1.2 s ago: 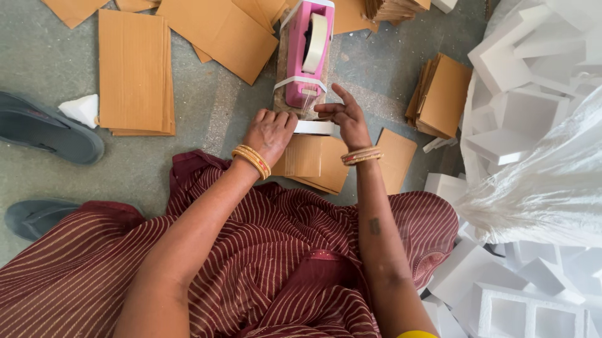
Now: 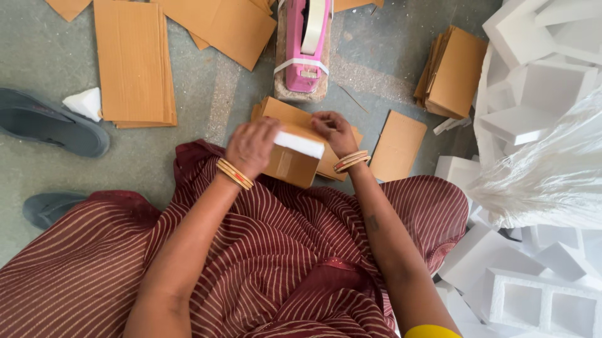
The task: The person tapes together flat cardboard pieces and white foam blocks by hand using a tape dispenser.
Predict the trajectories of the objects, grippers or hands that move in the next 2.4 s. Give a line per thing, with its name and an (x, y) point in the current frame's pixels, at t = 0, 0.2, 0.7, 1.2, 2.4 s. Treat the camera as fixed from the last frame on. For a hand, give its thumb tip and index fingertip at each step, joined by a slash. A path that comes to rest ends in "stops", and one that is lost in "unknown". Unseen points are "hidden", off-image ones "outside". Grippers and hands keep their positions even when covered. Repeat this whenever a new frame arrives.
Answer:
folded cardboard and white foam assembly: (293, 155) (291, 118) (292, 125) (298, 123) (304, 119)
left hand: (268, 133)/(276, 119) (260, 129)/(249, 111) (297, 130)/(290, 89) (291, 121)/(286, 96) (292, 118)/(288, 90)
right hand: (316, 119)/(317, 112) (313, 130)/(320, 108) (311, 132)/(310, 106) (311, 57)/(311, 66) (339, 95)/(346, 74)

